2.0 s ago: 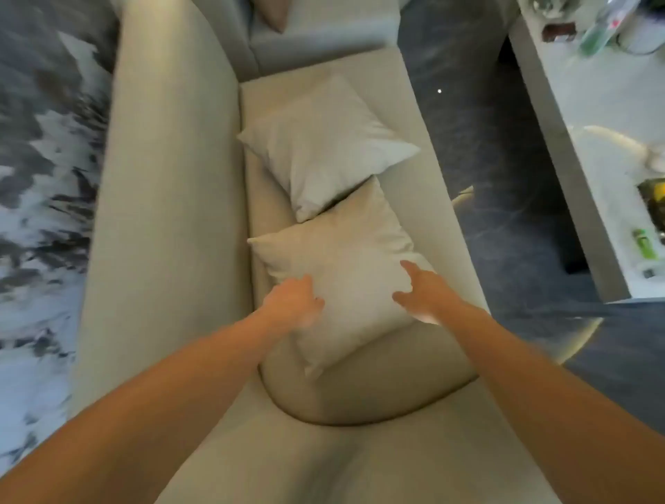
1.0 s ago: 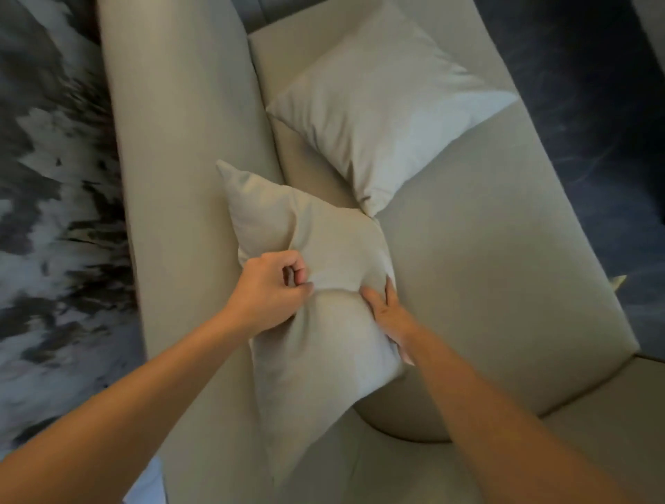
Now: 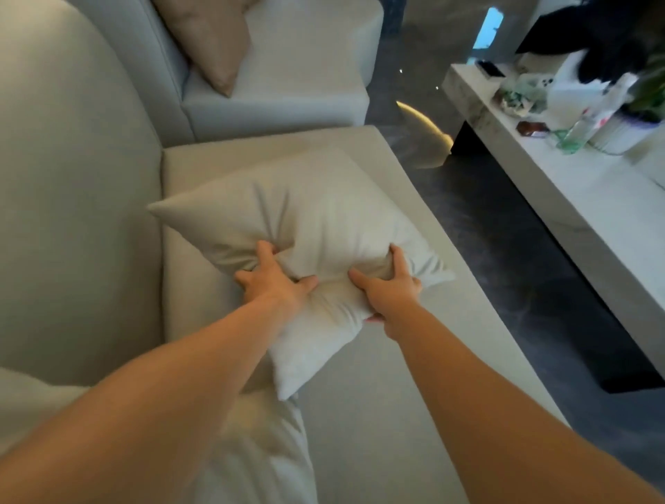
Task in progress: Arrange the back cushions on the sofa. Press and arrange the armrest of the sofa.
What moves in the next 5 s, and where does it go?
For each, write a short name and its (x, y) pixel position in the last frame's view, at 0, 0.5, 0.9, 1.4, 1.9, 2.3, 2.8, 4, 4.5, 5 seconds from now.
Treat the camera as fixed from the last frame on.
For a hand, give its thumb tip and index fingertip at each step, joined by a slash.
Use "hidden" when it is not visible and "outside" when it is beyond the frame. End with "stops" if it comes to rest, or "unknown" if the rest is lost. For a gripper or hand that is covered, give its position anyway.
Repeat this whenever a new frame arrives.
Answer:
light grey cushion: (306, 239) (132, 160) outside (12, 250) stops
left hand: (315, 275)/(274, 250) (110, 127)/(100, 104) outside/(24, 165) unknown
right hand: (342, 266)/(381, 240) (177, 201)/(201, 216) (144, 263)/(158, 274) unknown

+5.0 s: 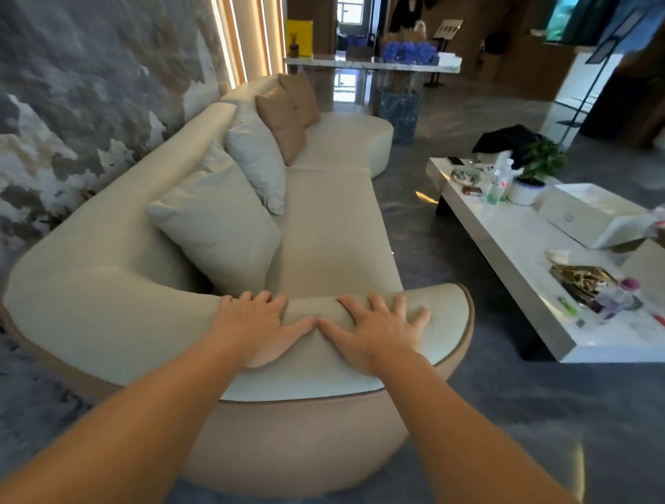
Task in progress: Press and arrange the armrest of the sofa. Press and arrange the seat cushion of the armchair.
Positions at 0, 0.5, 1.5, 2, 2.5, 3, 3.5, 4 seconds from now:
curved beige sofa section: (306, 255) (302, 254) (301, 255) (297, 254) outside stops
left hand: (316, 318)/(288, 305) (309, 326)/(294, 308) (270, 321)/(272, 308) (263, 313)/(259, 305) unknown
right hand: (321, 314)/(340, 295) (315, 315)/(341, 299) (307, 313)/(330, 310) (306, 330)/(325, 308) unknown

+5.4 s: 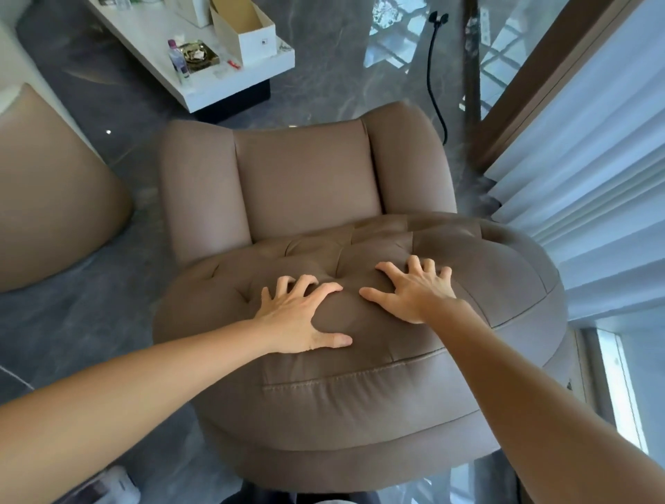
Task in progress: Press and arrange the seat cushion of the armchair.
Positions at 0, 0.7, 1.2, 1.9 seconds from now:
brown tufted armchair: (338, 265) (223, 197) (176, 177) (113, 131)
left hand: (353, 338)/(341, 287) (179, 229)/(214, 206) (116, 188)/(140, 190) (81, 116)/(104, 119)
right hand: (363, 287)/(380, 266) (231, 207)/(276, 213) (153, 195)/(203, 212) (79, 132)/(136, 147)

